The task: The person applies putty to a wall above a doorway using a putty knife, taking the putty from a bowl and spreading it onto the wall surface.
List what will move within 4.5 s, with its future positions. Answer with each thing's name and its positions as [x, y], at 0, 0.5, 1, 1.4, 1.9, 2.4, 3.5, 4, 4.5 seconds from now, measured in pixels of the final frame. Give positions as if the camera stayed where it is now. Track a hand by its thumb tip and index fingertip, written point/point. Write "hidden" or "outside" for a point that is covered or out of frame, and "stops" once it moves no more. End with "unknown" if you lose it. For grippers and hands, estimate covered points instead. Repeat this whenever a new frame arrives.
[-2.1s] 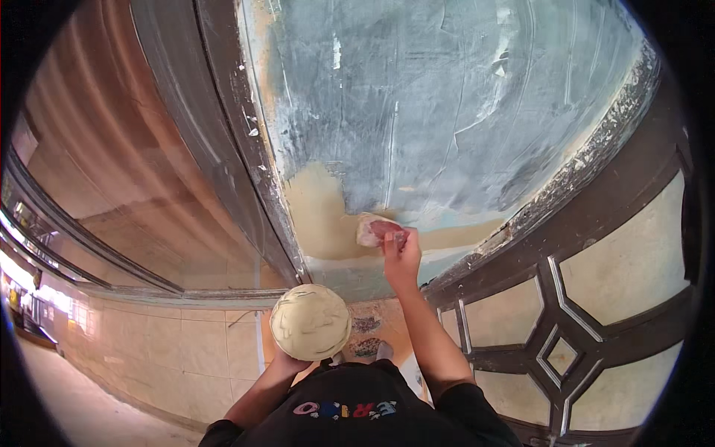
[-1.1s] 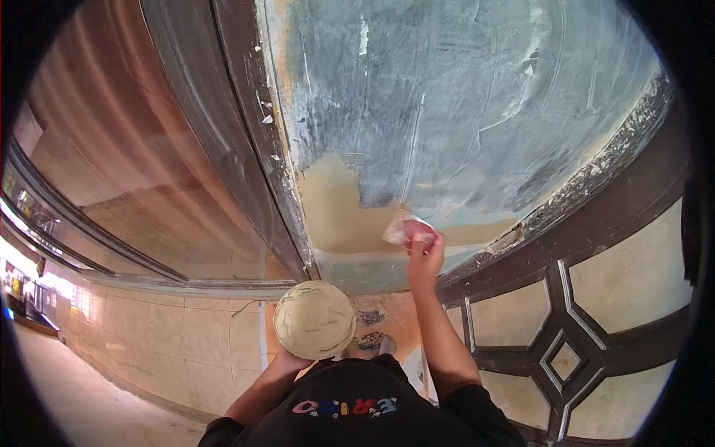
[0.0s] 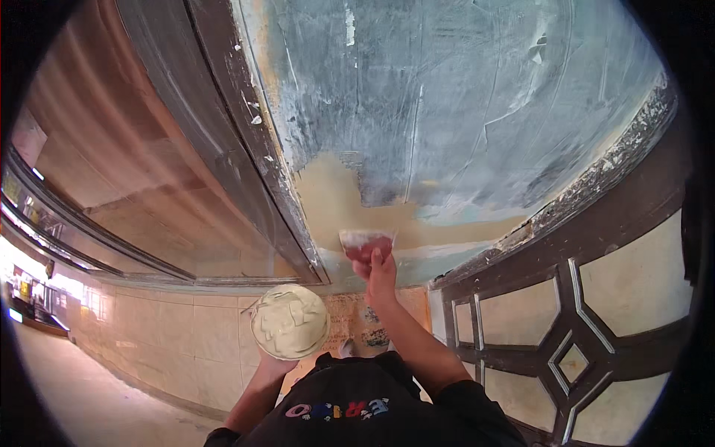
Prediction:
round bowl of cream putty: [290, 322] [298, 319] [304, 320] [305, 319] [306, 324] [297, 330] [303, 324] [296, 326] [295, 326]
red putty knife: [368, 246] [368, 237] [381, 230] [377, 247] [363, 258] [353, 271] [329, 244] [337, 184] [398, 111]
left hand: [310, 342]/[288, 307] [301, 329]/[294, 301] [317, 341]/[297, 304] [320, 340]/[300, 305] [317, 343]/[301, 305] [301, 343]/[289, 311] [328, 344]/[305, 309] [317, 350]/[290, 308] [301, 346]/[293, 305]
right hand: [377, 250]/[374, 246] [382, 243]/[377, 241] [393, 239]/[387, 237] [392, 254]/[384, 252] [372, 265]/[369, 263] [363, 272]/[360, 269] [347, 248]/[343, 238] [359, 201]/[356, 192] [396, 154]/[393, 136]

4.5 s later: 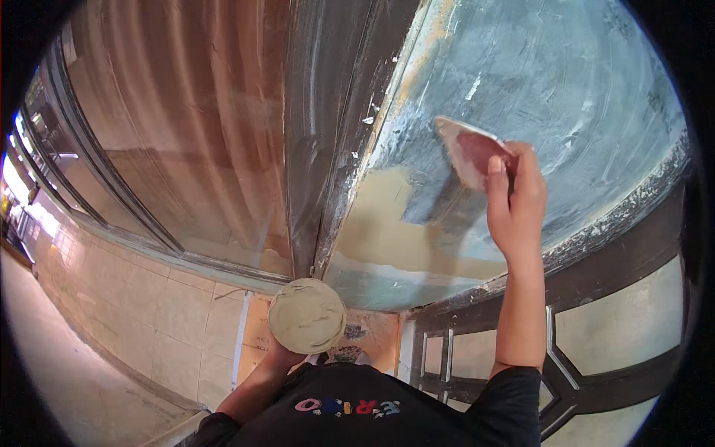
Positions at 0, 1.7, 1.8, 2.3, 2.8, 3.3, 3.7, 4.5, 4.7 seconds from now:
round bowl of cream putty: [307, 316] [330, 307] [330, 307] [326, 307] [316, 313] stops
red putty knife: [474, 153] [366, 280] [366, 280] [377, 238] [380, 208] [369, 219] [371, 215] [384, 198] [425, 178]
left hand: [311, 336]/[307, 296] [282, 291]/[336, 277] [281, 287]/[336, 277] [279, 291]/[332, 278] [270, 297]/[319, 284] [274, 296]/[321, 285] unknown
right hand: [463, 184]/[465, 170] [390, 293]/[376, 283] [388, 293]/[374, 283] [398, 254]/[392, 243] [398, 220]/[394, 211] [389, 232]/[384, 224] [393, 219]/[391, 211] [409, 208]/[407, 202] [448, 183]/[451, 174]

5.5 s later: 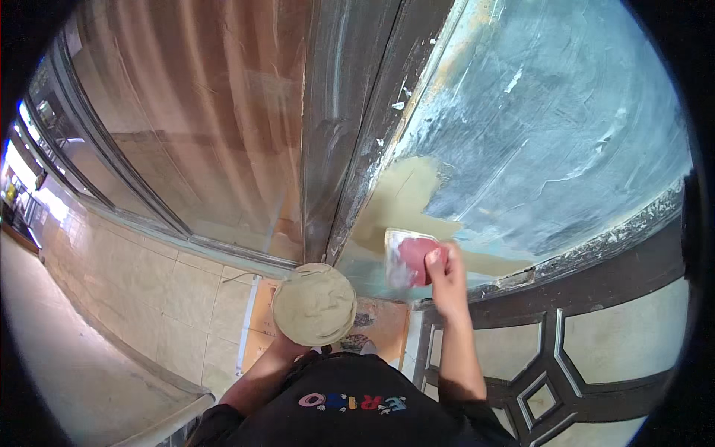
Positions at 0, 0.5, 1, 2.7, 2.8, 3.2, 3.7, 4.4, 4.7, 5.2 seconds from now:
round bowl of cream putty: [314, 304] [333, 287] [331, 275] [415, 318] [415, 318] [415, 320] [415, 322] [393, 319] [385, 318] [370, 316]
red putty knife: [411, 259] [410, 266] [409, 272] [460, 293] [467, 292] [463, 296] [479, 287] [477, 297] [473, 289] [468, 281]
left hand: [306, 320]/[316, 286] [290, 277]/[337, 263] [273, 283]/[324, 246] [368, 301]/[421, 285] unknown
right hand: [433, 251]/[428, 251] [435, 272]/[435, 267] [420, 308]/[413, 291] [463, 293]/[458, 269] [470, 284]/[467, 257] [470, 287]/[468, 264] [483, 279]/[484, 256] [482, 289]/[479, 263] [479, 278]/[477, 258] [482, 278]/[484, 271]

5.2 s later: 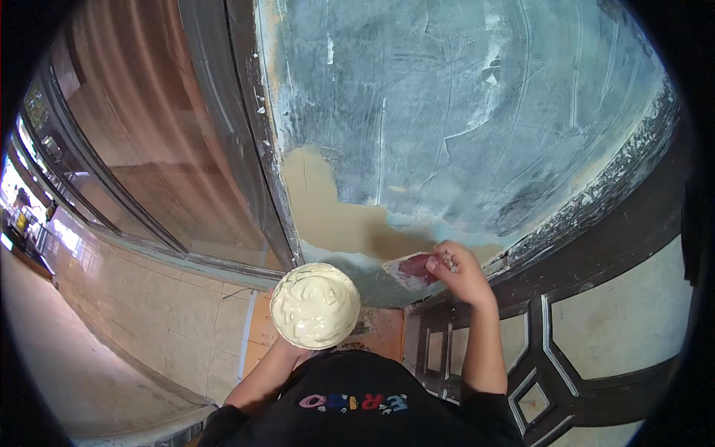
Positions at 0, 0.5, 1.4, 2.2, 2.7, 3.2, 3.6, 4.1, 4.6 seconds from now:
round bowl of cream putty: [315, 306] [317, 305] hidden hidden hidden hidden [378, 311] [395, 311] hidden
red putty knife: [413, 269] [388, 293] [394, 259] [426, 293] [439, 278] [436, 266] [444, 260] [455, 263] [452, 272]
right hand: [430, 265]/[433, 258] [398, 297]/[398, 297] [402, 262]/[402, 263] [434, 296]/[431, 296] [445, 274]/[443, 275] [446, 267]/[440, 268] [459, 262]/[451, 264] [468, 264]/[459, 266] [463, 270]/[455, 273]

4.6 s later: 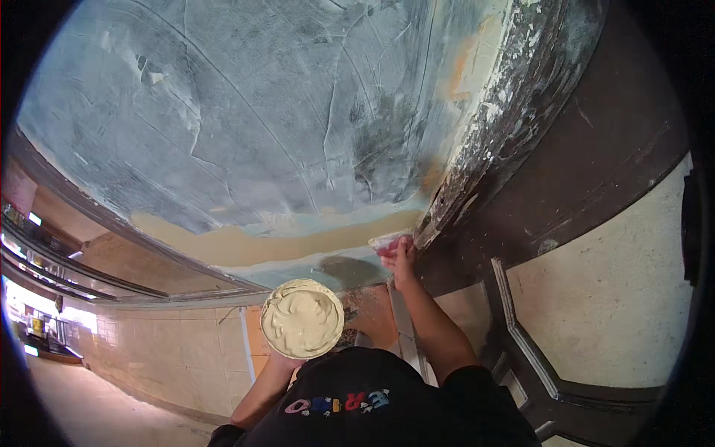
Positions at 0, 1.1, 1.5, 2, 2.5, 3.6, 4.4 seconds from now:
round bowl of cream putty: hidden [289, 320] [266, 315] [253, 315] [239, 314] [222, 319] [211, 318]
red putty knife: [391, 244] [361, 263] [290, 268] [240, 267] [221, 271] [269, 265] [251, 248]
right hand: [401, 239]/[396, 242] [367, 262]/[379, 248] [313, 288]/[304, 274] [258, 298]/[239, 288] [238, 307]/[221, 303] [283, 266]/[282, 265] [265, 254]/[263, 251]

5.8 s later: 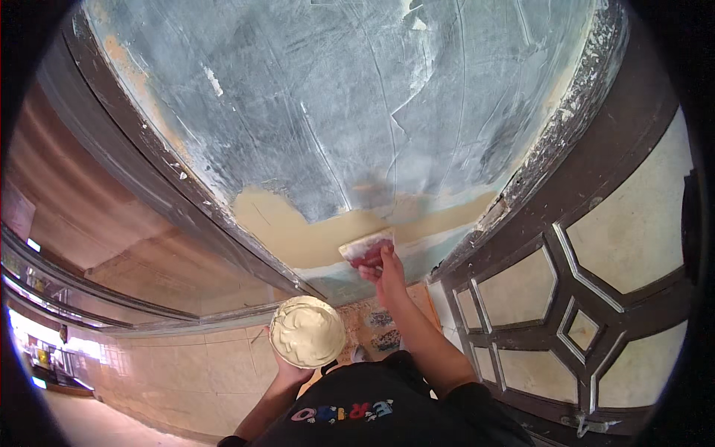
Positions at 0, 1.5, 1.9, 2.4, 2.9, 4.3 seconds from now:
round bowl of cream putty: [307, 332] [307, 331] [313, 331] [320, 328] [332, 323] [350, 309]
red putty knife: [368, 248] [364, 239] [376, 255] [391, 263] [431, 235] [396, 280]
left hand: [301, 344]/[297, 315] [325, 352]/[296, 321] [316, 348]/[301, 315] [298, 340]/[314, 311] [329, 345]/[326, 305] [331, 333]/[347, 296]
right hand: [386, 247]/[376, 249] [383, 244]/[375, 245] [392, 254]/[385, 256] [402, 260]/[403, 263] [439, 236]/[442, 235] [401, 283]/[397, 282]

